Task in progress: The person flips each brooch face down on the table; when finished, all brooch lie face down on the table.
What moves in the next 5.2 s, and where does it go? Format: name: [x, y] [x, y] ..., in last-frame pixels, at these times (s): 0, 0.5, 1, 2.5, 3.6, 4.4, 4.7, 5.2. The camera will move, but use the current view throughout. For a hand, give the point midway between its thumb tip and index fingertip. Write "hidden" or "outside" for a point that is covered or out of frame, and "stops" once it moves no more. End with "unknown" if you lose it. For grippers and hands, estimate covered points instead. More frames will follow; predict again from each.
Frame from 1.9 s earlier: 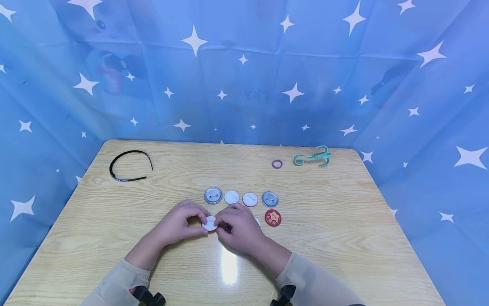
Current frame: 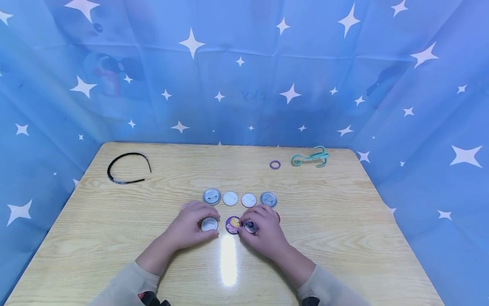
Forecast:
left hand: [224, 227] [238, 225] [237, 223] [237, 225] [235, 226] stops

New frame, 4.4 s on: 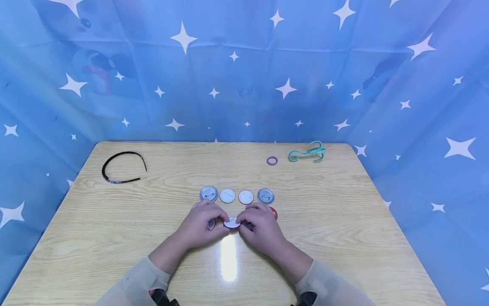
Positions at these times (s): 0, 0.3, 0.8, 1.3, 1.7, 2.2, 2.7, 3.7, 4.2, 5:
left hand: [234, 226] [235, 227] [234, 226] [233, 225] [244, 225] [254, 224] stops
right hand: [244, 225] [244, 226] [241, 228] [259, 224] [268, 223] [261, 226] stops

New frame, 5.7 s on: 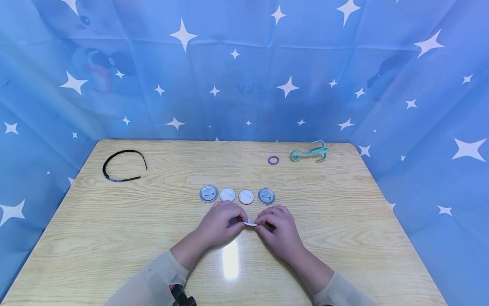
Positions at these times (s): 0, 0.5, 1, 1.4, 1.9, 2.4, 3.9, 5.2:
left hand: [252, 224] [254, 226] [255, 228] [253, 228] [258, 228] [274, 222] stops
right hand: [260, 226] [260, 226] [260, 226] [264, 224] [285, 218] [280, 219] [279, 217] [282, 225]

